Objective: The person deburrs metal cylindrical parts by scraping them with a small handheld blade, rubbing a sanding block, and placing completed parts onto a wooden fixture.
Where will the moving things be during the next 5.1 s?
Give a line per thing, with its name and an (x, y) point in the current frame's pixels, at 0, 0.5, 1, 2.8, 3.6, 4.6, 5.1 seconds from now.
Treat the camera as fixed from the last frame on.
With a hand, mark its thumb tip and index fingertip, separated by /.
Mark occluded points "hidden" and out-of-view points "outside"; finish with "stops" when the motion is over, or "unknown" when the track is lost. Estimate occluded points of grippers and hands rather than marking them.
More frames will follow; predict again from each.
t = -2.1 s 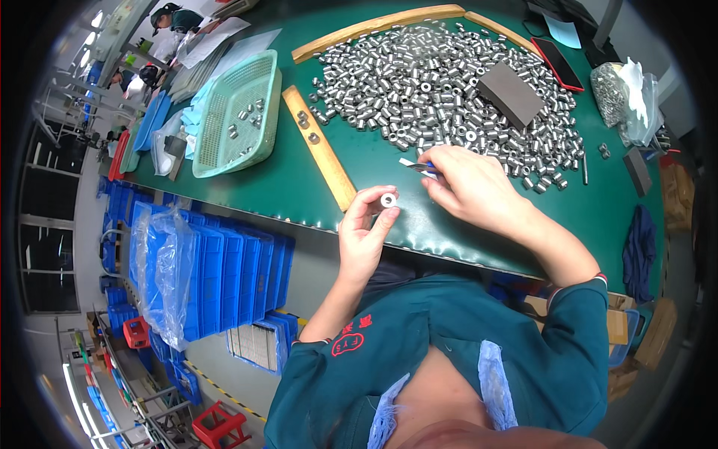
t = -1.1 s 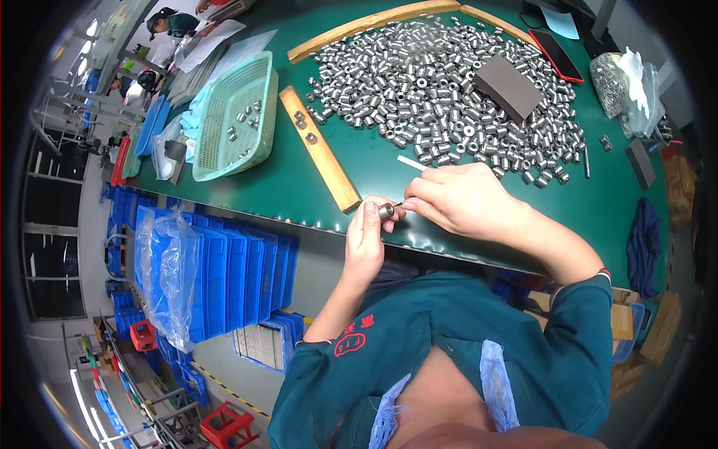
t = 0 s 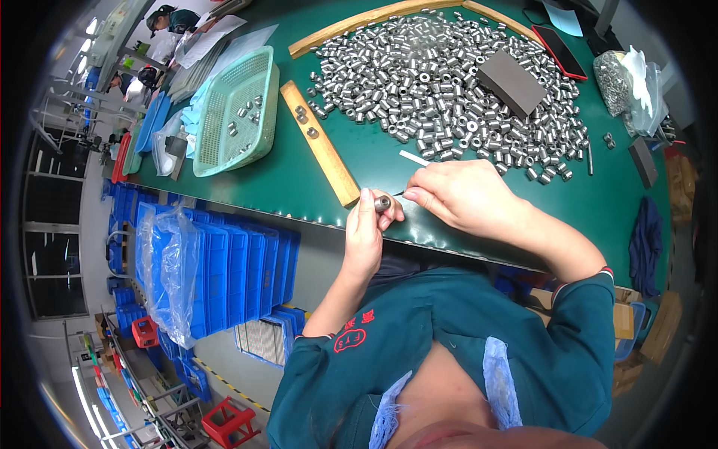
small metal cylinder: (383, 203) (387, 208) (386, 206) (388, 193) (363, 188) (372, 189) (378, 189)
blue utility knife: (399, 194) (399, 204) (403, 211) (427, 184) (451, 190) stops
gray sanding block: (512, 83) (512, 83) (512, 83) (512, 83) (512, 83) (400, 163) (474, 65)
left hand: (358, 187)/(385, 213) (364, 188)/(384, 222) (380, 207)/(388, 205) (392, 202)/(380, 185) (366, 197)/(359, 177) (383, 199)/(373, 181) (383, 194)/(372, 178)
right hand: (411, 196)/(423, 191) (411, 202)/(420, 193) (405, 203)/(417, 237) (402, 193)/(401, 197) (426, 161)/(423, 126) (426, 197)/(393, 161) (480, 92)/(472, 51)

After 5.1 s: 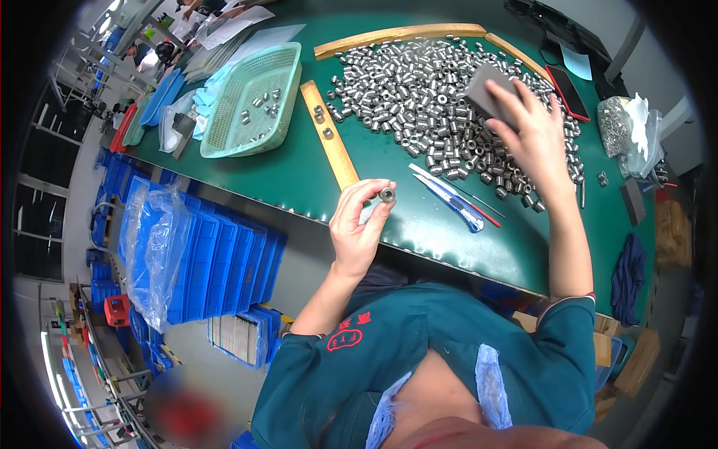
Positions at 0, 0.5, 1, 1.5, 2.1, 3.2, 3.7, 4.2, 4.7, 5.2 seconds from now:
small metal cylinder: (387, 195) (387, 195) (408, 201) (406, 210) (334, 149) (319, 129) (322, 130) stops
gray sanding block: (494, 94) (523, 107) (530, 113) stops
left hand: (391, 200)/(384, 183) (390, 202)/(383, 183) (412, 209)/(406, 188) (407, 218)/(410, 197) (337, 152)/(330, 142) (331, 122)/(308, 127) (330, 129)/(314, 126) (301, 162)/(302, 164) (373, 268)/(362, 250) (401, 241)/(386, 215)
right hand: (493, 120)/(493, 82) (519, 115)/(533, 88) (416, 197)/(408, 207) (413, 214)/(419, 203) (418, 210)/(419, 195) (412, 222)/(411, 212) (413, 219)/(411, 209) (423, 206)/(411, 185) (450, 184)/(434, 144) (459, 212)/(463, 190)

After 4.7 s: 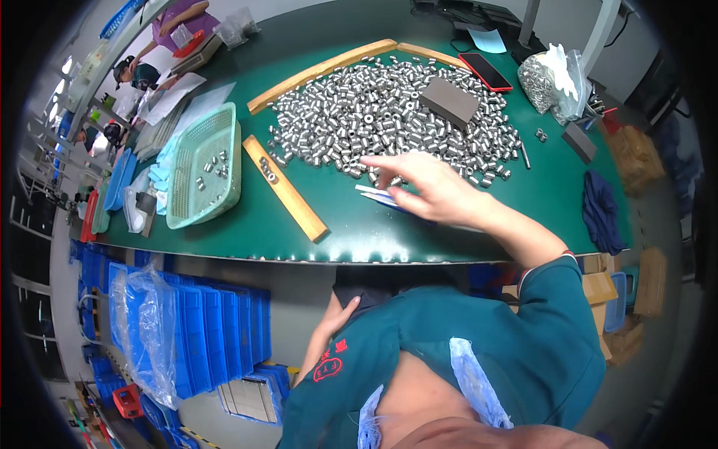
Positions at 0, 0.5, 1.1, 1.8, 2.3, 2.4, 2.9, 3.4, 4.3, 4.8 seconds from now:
blue utility knife: (384, 201) (384, 201) (377, 206) (349, 99) (360, 75) (360, 64) (399, 149) (408, 76) (598, 77) (582, 66)
red-handled flat file: (374, 191) (374, 191) (382, 194) (351, 93) (383, 90) stops
left hand: (356, 295)/(341, 283) (375, 262)/(354, 244) (375, 260)/(354, 243) (369, 264)/(364, 263) (368, 258)/(368, 252) (367, 256)/(366, 249) (341, 272)/(347, 276) (383, 314)/(393, 289) (340, 140)/(319, 142) (309, 124)/(311, 127)
right hand: (392, 191)/(367, 160) (413, 215)/(411, 194) (433, 196)/(427, 186) (407, 108)/(407, 98) (396, 82)/(392, 69) (397, 76)/(396, 65) (444, 143)/(434, 143) (409, 61)/(391, 72) (606, 63)/(605, 58) (591, 49)/(588, 41)

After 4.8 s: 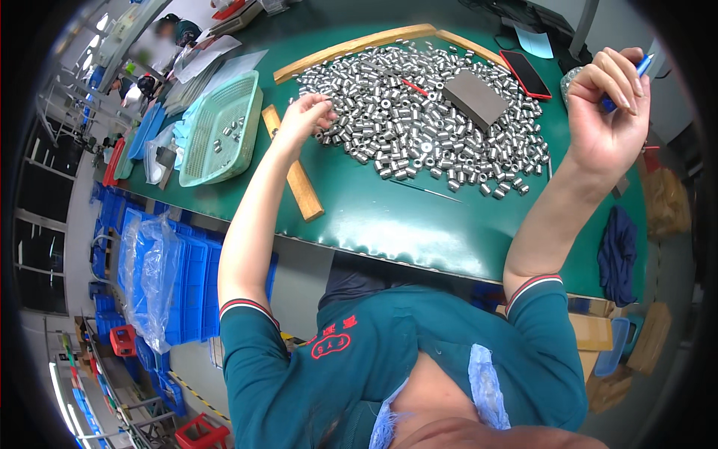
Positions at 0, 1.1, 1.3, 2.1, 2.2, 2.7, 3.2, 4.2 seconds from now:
small metal cylinder: (326, 114) (343, 189) (354, 191) (361, 201) (362, 198) (363, 190) (360, 194) (359, 184)
blue utility knife: (626, 86) (386, 174) (376, 180) (408, 186) (409, 188) (410, 177) (411, 181) (391, 185)
left hand: (328, 102)/(331, 104) (350, 196)/(346, 173) (359, 200)/(355, 176) (362, 207)/(360, 185) (362, 204)/(360, 183) (366, 204)/(363, 177) (358, 200)/(359, 179) (361, 190)/(353, 173)
right hand: (640, 70)/(637, 60) (379, 181)/(375, 166) (374, 193)/(378, 179) (367, 215)/(389, 192) (365, 214)/(387, 193) (368, 201)/(384, 179) (369, 205)/(389, 184) (365, 198)/(383, 178)

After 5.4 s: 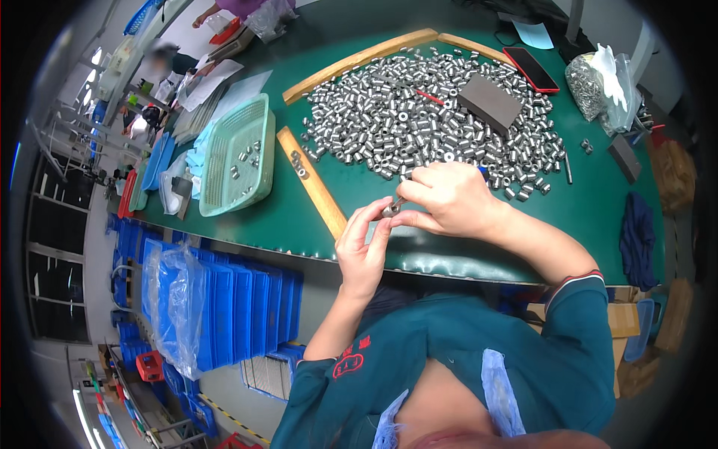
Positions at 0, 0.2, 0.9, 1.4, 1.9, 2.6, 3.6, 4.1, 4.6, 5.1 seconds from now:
blue utility knife: (435, 191) (420, 206) (433, 197) (433, 198) (437, 196) (432, 206) (425, 202) (437, 195) (423, 213) (436, 199)
right hand: (395, 222)/(416, 197) (398, 226)/(418, 207) (394, 223)/(413, 201) (393, 220)/(415, 203) (396, 226)/(414, 201) (393, 224)/(418, 208) (395, 225)/(414, 203) (394, 228)/(417, 203) (392, 227)/(416, 213) (395, 230)/(417, 206)

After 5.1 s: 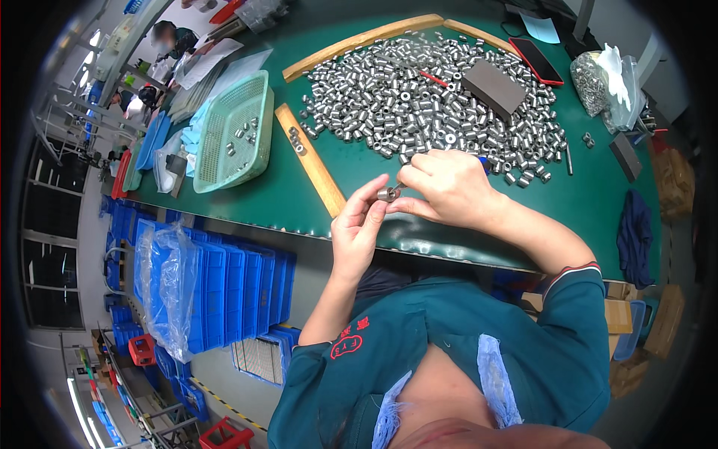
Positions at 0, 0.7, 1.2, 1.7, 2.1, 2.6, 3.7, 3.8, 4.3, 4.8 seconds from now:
blue utility knife: (438, 177) (415, 195) (424, 184) (435, 178) (437, 179) (426, 195) (418, 163) (412, 157) (444, 190) (444, 190)
left hand: (381, 202)/(383, 178) (382, 205)/(375, 181) (378, 202)/(378, 182) (382, 205)/(387, 186) (387, 208)/(386, 188) (385, 209)/(376, 193) (385, 205)/(378, 191) (385, 202)/(377, 190) (379, 201)/(373, 187) (378, 199)/(374, 181)
right hand: (394, 207)/(417, 183) (390, 212)/(413, 201) (393, 208)/(412, 185) (394, 209)/(415, 184) (395, 210)/(415, 185) (393, 213)/(412, 196) (398, 173)/(409, 154) (407, 173)/(412, 157) (423, 149)/(422, 111) (496, 109)/(499, 71)

